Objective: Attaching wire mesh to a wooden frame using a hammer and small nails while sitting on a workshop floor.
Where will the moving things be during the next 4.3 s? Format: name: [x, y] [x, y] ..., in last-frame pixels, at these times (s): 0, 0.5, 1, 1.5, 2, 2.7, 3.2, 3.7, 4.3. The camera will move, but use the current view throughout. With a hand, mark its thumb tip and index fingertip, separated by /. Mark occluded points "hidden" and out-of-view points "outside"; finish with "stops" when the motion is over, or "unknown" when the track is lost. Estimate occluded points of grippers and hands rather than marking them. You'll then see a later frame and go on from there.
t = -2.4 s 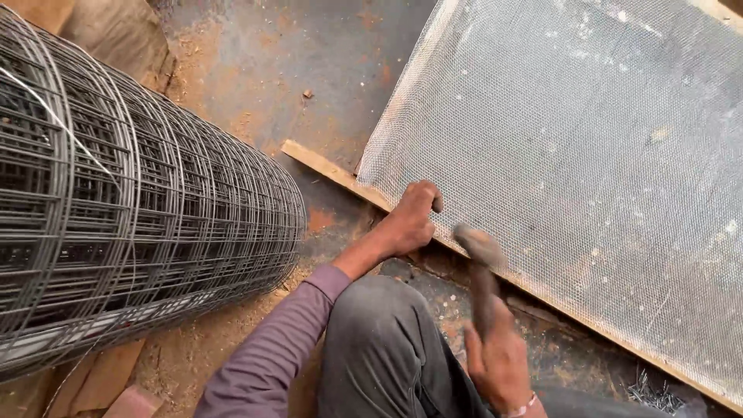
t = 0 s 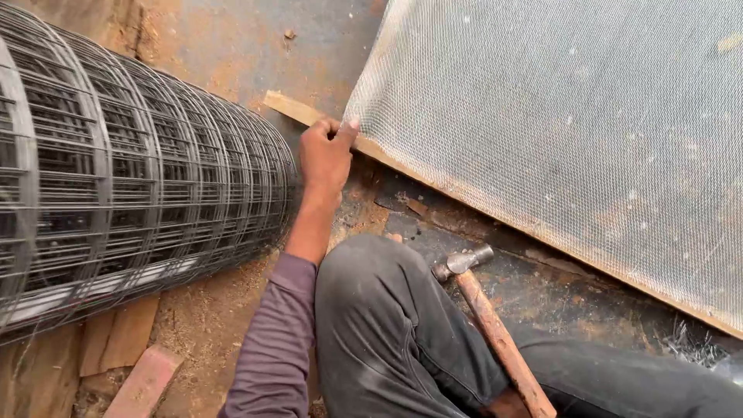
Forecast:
small metal nail: hidden hidden [457, 220] [456, 204] [423, 168] [418, 160] [415, 159] [417, 166] hidden
left hand: [359, 121]/[351, 138] [362, 126]/[351, 138] [373, 123]/[359, 135] [398, 136]/[388, 159] [394, 145]/[382, 172] [393, 144]/[383, 172] [394, 144]/[382, 172] [396, 147]/[382, 174] [393, 160]/[373, 172]

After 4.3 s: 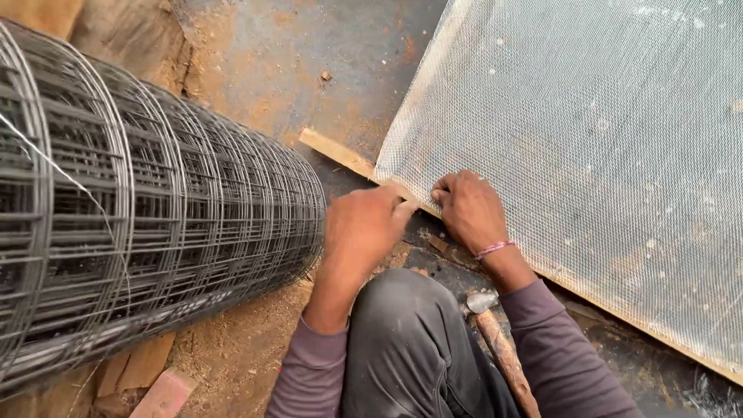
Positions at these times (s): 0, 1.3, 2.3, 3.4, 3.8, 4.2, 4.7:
left hand: [417, 201]/[396, 211] [425, 190]/[431, 137] [431, 188]/[423, 135] [435, 198]/[433, 157] [439, 199]/[445, 191] [430, 194]/[449, 178] [424, 197]/[441, 163]
right hand: [437, 194]/[443, 198] [445, 196]/[443, 191] [443, 189]/[445, 191] [451, 203]/[445, 196] [488, 337]/[502, 312] [483, 349]/[505, 328] [490, 350]/[510, 339]

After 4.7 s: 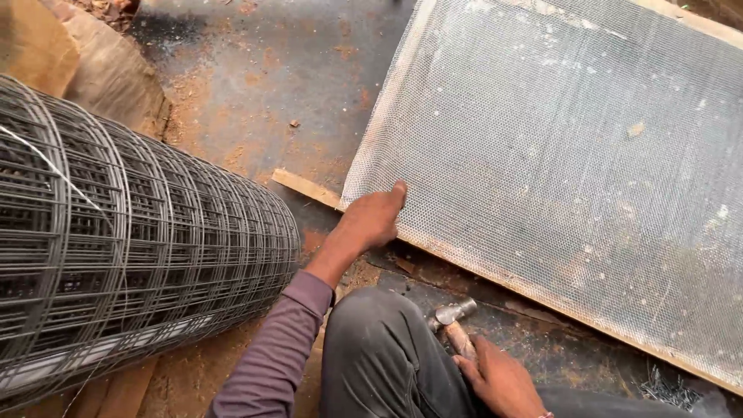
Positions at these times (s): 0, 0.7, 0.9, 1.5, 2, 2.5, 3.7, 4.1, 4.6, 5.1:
ball-peen hammer with wooden handle: [464, 347] [486, 289] [477, 269] [455, 247] [467, 241] [461, 238] [497, 326] [469, 349] [465, 356] [461, 358]
left hand: [385, 215]/[398, 184] [390, 210]/[402, 184] [391, 208]/[403, 183] [392, 215]/[403, 184] [389, 215]/[403, 180] [376, 207]/[363, 185] [375, 204]/[377, 200] [390, 210]/[390, 210] [390, 210]/[391, 206] [383, 200]/[387, 198]
right hand: [459, 361]/[480, 350] [479, 325]/[483, 286] [468, 295]/[469, 259] [451, 262]/[451, 237] [455, 263]/[456, 244] [455, 257]/[455, 232] [501, 366]/[505, 323] [476, 401]/[484, 343] [475, 395]/[481, 347] [468, 397]/[479, 348]

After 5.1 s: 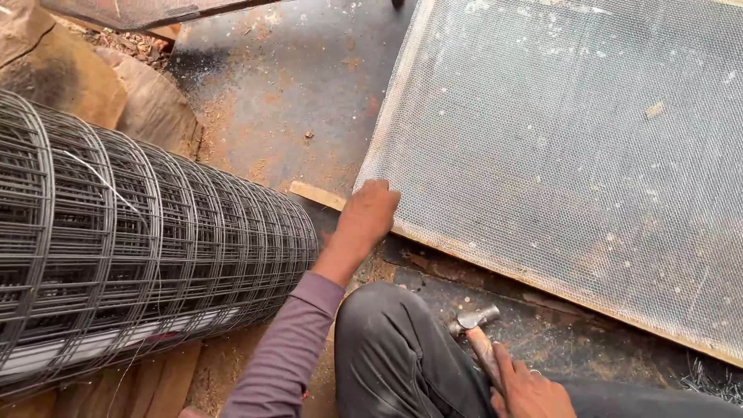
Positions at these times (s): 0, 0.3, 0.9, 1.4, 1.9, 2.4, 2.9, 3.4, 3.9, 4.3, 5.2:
small metal nail: hidden hidden hidden [433, 269] [420, 224] [410, 219] [407, 223] [408, 225] [407, 226] [400, 211] [405, 217]
left hand: [387, 204]/[390, 202] [397, 215]/[392, 215] [439, 264]/[430, 251] [428, 257]/[419, 245] [370, 204]/[352, 217] [369, 209]/[364, 209] [368, 213]/[364, 212] [368, 211]/[365, 208] [364, 207]/[362, 209] [393, 211]/[395, 178] [401, 218]/[374, 170]
right hand: [497, 394]/[504, 343] [494, 396]/[499, 342] [474, 317]/[478, 278] [438, 272]/[434, 263] [421, 224]/[427, 220] [409, 217]/[416, 216] [404, 216]/[414, 218] [406, 216]/[416, 220] [404, 221]/[417, 224] [407, 218]/[411, 213] [424, 228]/[407, 211]

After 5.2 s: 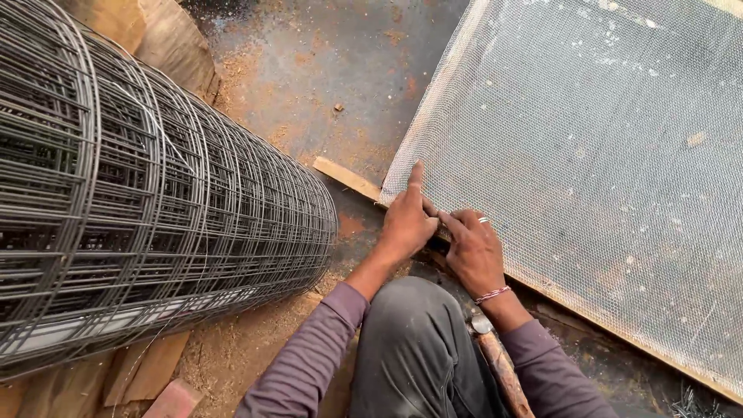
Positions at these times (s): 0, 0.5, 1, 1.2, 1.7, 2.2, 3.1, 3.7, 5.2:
ball-peen hammer with wooden handle: [499, 366] [499, 366] [493, 356] [495, 356] [518, 300] [493, 260] [496, 268] [512, 243] [494, 266]
left hand: [432, 218]/[414, 162] [434, 218]/[410, 163] [432, 219]/[432, 192] [431, 219]/[435, 198] [436, 224]/[435, 203] [437, 225]/[434, 204] [433, 225]/[430, 205] [414, 215]/[409, 187] [410, 215]/[408, 194]
right hand: [456, 235]/[441, 213] [457, 241]/[444, 217] [488, 329]/[500, 309] [495, 373]/[509, 344] [523, 349]/[521, 315] [489, 280]/[489, 288] [492, 281]/[486, 284] [507, 277]/[497, 274] [504, 274]/[484, 276]

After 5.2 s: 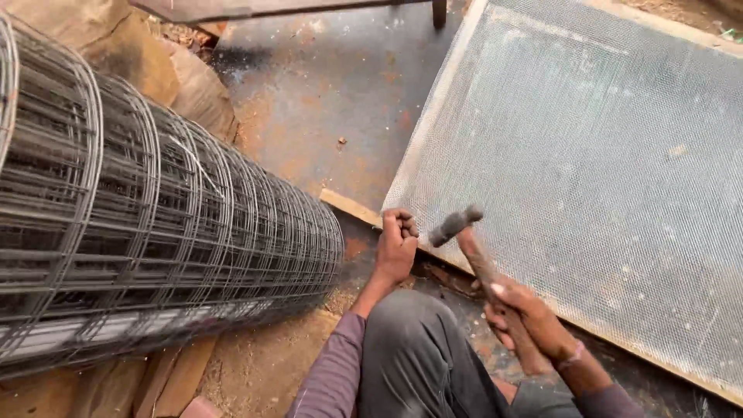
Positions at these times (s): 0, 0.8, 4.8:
ball-peen hammer with wooden handle: [485, 275] [482, 276] outside
left hand: [411, 236]/[408, 217] [412, 237]/[409, 216] outside
right hand: [500, 285]/[483, 289] [483, 308]/[480, 295] outside

